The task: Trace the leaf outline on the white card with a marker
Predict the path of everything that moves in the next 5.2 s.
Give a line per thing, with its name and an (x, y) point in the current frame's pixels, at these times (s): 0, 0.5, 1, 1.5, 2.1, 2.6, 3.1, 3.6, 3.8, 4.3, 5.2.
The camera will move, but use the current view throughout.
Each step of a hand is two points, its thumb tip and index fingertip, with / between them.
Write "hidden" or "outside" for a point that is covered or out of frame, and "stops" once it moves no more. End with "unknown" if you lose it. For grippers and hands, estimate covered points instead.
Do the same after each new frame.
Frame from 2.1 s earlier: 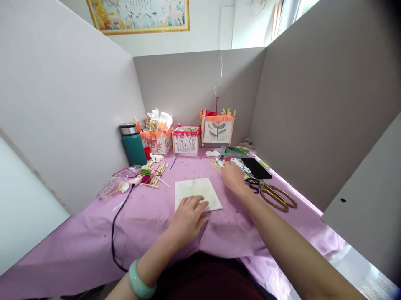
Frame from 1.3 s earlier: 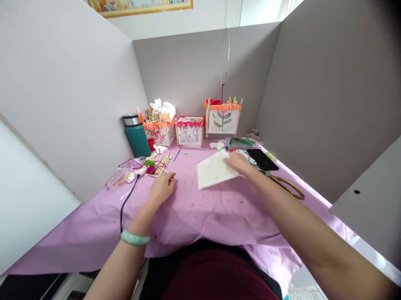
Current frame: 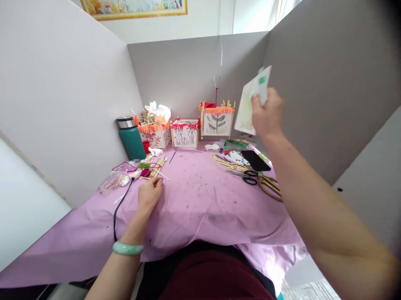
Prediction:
white square card: (252, 103) (220, 170) (201, 190) (202, 190) (202, 190) (202, 190) (202, 190) (200, 180) (202, 178) (201, 183) (201, 185)
white marker with green tip: (263, 85) (231, 153) (221, 166) (212, 163) (216, 157) (219, 156) (219, 161) (219, 160) (222, 159) (220, 157) (215, 161)
left hand: (161, 180)/(163, 180) (165, 179)/(168, 179) (181, 178)/(181, 173) (187, 175)/(189, 174) (210, 184)/(210, 173) (213, 183)/(213, 172) (190, 174)/(190, 174) (187, 162)/(187, 160) (190, 160)/(189, 163) (185, 166)/(186, 166) (201, 183)/(200, 175)
right hand: (255, 95)/(256, 94) (225, 162)/(224, 162) (217, 168)/(220, 169) (211, 167)/(216, 165) (217, 161)/(215, 154) (220, 159)/(218, 152) (217, 163)/(214, 157) (216, 161)/(215, 156) (218, 158)/(217, 154) (216, 161)/(217, 153) (214, 156)/(212, 161)

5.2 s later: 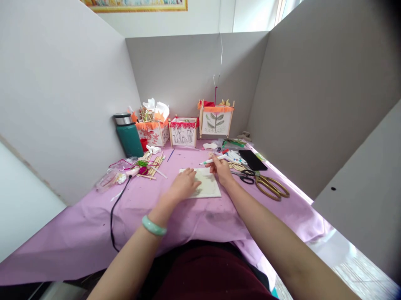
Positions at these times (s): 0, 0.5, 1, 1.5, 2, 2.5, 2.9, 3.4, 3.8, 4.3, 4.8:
white marker with green tip: (212, 160) (211, 164) (211, 166) (208, 165) (189, 165) (198, 164) (198, 165) (196, 166) (197, 166) stops
left hand: (199, 181)/(197, 174) (200, 187)/(199, 186) (183, 183)/(187, 177) (187, 187)/(190, 187) (186, 188)/(189, 188) (186, 186)/(186, 190) (187, 185)/(185, 179) stops
right hand: (211, 155)/(209, 160) (204, 165)/(205, 169) (204, 167)/(204, 167) (201, 167)/(203, 171) (187, 160)/(184, 161) (192, 165)/(191, 170) (192, 168)/(193, 171) (191, 169)/(191, 172) (191, 169)/(192, 173) (193, 169)/(193, 173) (195, 169)/(195, 172)

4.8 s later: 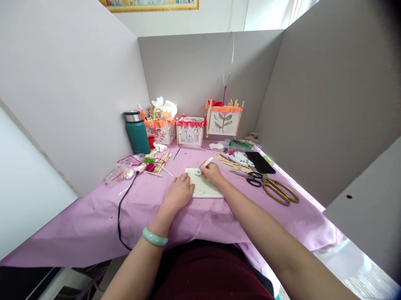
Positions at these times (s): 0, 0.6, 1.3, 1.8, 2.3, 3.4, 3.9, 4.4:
white marker with green tip: (206, 164) (206, 164) (204, 165) (204, 165) (205, 165) (201, 170) (205, 186) (205, 186)
right hand: (201, 168)/(201, 171) (203, 167)/(202, 170) (199, 169)/(199, 173) (201, 169)/(201, 172) (201, 168)/(201, 172) (197, 174)/(195, 175) (234, 161)/(228, 157) unknown

